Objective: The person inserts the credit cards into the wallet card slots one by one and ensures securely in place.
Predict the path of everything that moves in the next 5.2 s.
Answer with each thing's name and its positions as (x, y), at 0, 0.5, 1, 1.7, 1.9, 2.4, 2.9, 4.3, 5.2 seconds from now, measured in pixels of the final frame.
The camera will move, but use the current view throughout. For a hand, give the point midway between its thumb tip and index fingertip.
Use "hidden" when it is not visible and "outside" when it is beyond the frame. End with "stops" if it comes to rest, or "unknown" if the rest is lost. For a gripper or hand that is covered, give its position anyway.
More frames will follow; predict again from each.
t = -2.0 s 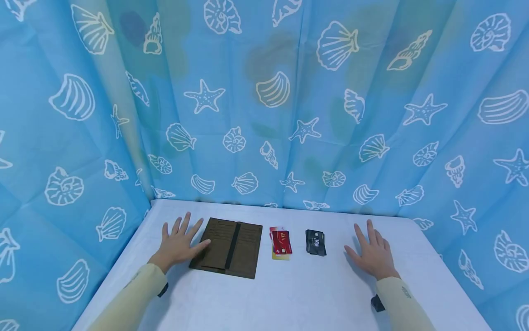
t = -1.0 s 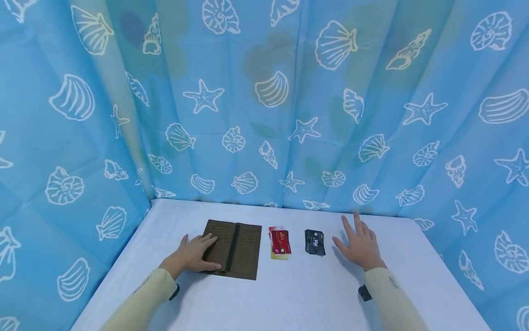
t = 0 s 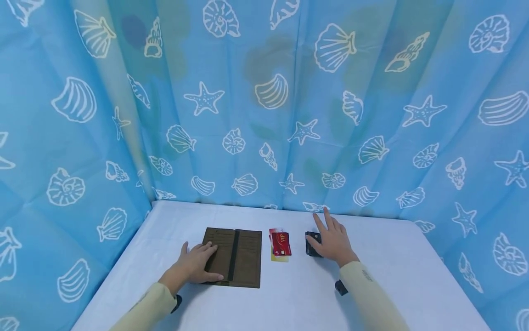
red VIP card: (282, 244) (282, 244) (280, 243) (281, 242) (281, 241) (280, 240) (281, 238) (258, 234) (248, 232)
right hand: (313, 223) (294, 226) (282, 232) (282, 238) (282, 239) (281, 236) (281, 235) (261, 223) (252, 221)

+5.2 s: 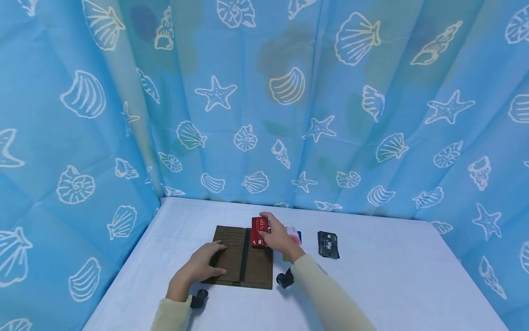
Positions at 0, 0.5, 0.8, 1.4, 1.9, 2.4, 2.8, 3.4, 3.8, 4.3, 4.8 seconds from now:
red VIP card: (260, 232) (253, 231) (250, 232) (244, 232) (239, 234) (236, 235) stops
right hand: (263, 220) (257, 220) (253, 221) (247, 222) (243, 223) (241, 225) (241, 226) stops

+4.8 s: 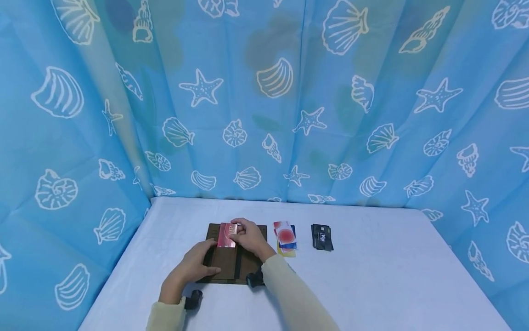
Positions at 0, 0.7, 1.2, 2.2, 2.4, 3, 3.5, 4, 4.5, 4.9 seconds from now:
right hand: (236, 226) (237, 229) (237, 231) (236, 233) (236, 234) stops

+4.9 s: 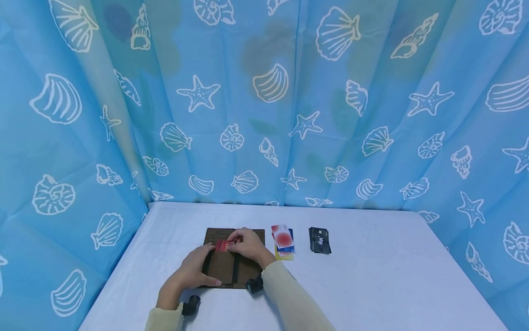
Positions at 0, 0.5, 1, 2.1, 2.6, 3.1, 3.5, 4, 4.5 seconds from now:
right hand: (234, 241) (233, 242) (233, 243) (232, 246) (230, 247) (231, 249) (230, 250) (230, 244) (250, 226)

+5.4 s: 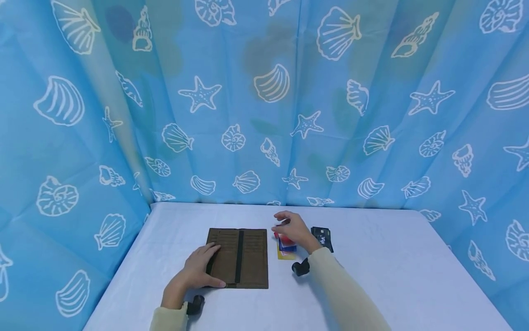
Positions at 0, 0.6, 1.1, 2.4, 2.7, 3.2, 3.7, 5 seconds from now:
white card with red gradient spots: (285, 236) (286, 235) (286, 234) (286, 238) (286, 238) (285, 233) (293, 231) (291, 224)
right hand: (278, 220) (286, 222) (284, 227) (286, 228) (286, 228) (286, 223) (295, 219) (298, 213)

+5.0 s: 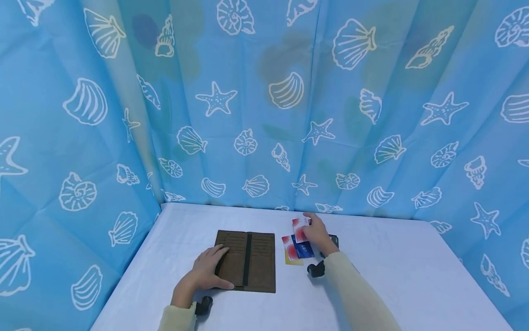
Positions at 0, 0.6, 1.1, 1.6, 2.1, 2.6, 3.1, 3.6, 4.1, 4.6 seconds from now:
white card with red gradient spots: (301, 229) (290, 229) (277, 227) (265, 229) (256, 231) (246, 234) (243, 235) (239, 235) stops
right hand: (306, 219) (295, 217) (283, 216) (270, 218) (261, 218) (251, 222) (249, 223) (246, 225) stops

